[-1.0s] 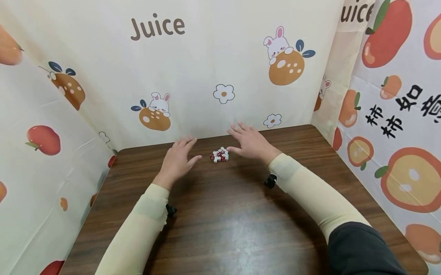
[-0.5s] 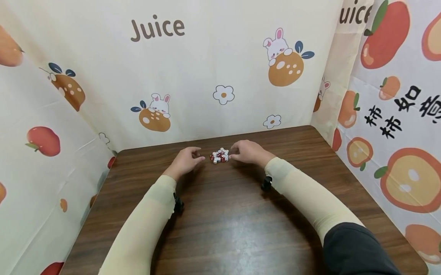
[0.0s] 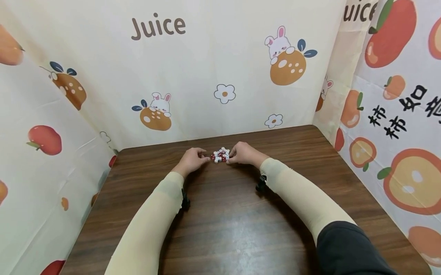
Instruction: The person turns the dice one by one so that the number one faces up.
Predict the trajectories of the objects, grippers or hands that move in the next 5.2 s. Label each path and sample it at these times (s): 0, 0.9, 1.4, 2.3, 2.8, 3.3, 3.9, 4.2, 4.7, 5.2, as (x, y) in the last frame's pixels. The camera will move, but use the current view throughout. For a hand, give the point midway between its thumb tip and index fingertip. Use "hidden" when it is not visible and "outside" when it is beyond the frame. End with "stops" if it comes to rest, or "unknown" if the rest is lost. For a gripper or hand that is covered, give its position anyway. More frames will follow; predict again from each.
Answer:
red die: (212, 158) (211, 157) (211, 157) (211, 157) (211, 158) (208, 161) (204, 167) (202, 173) stops
left hand: (208, 155) (212, 158) (211, 159) (212, 159) (212, 161) (208, 164) (204, 170) (202, 176) stops

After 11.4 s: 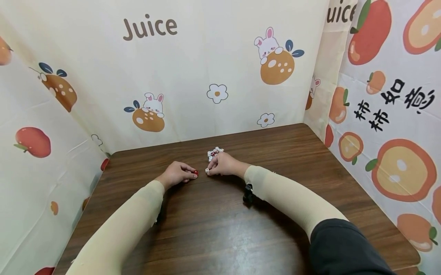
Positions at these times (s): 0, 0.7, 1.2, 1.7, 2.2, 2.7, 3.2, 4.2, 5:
right hand: (207, 174) (203, 175) (202, 176) (202, 176) (202, 176) (202, 175) (217, 159) stops

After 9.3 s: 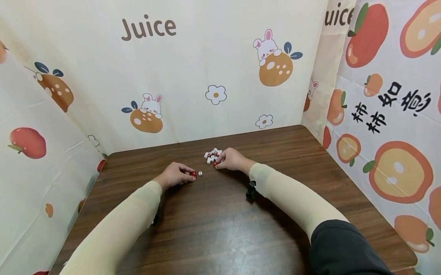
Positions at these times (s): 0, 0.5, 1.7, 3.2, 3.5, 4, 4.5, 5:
red die: (215, 164) (209, 168) (207, 171) stops
right hand: (216, 168) (210, 171) (207, 176) (206, 176) (208, 173) (218, 156) (221, 154) (221, 155)

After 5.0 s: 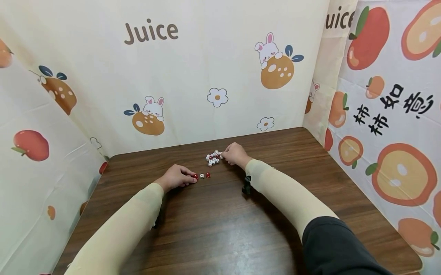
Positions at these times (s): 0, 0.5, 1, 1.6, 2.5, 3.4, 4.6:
white die: (221, 154) (223, 158) (223, 158) (224, 157) (223, 159) (219, 166) (213, 173)
right hand: (223, 157) (227, 157) (224, 158) (224, 160) (223, 161) (218, 169) (214, 176)

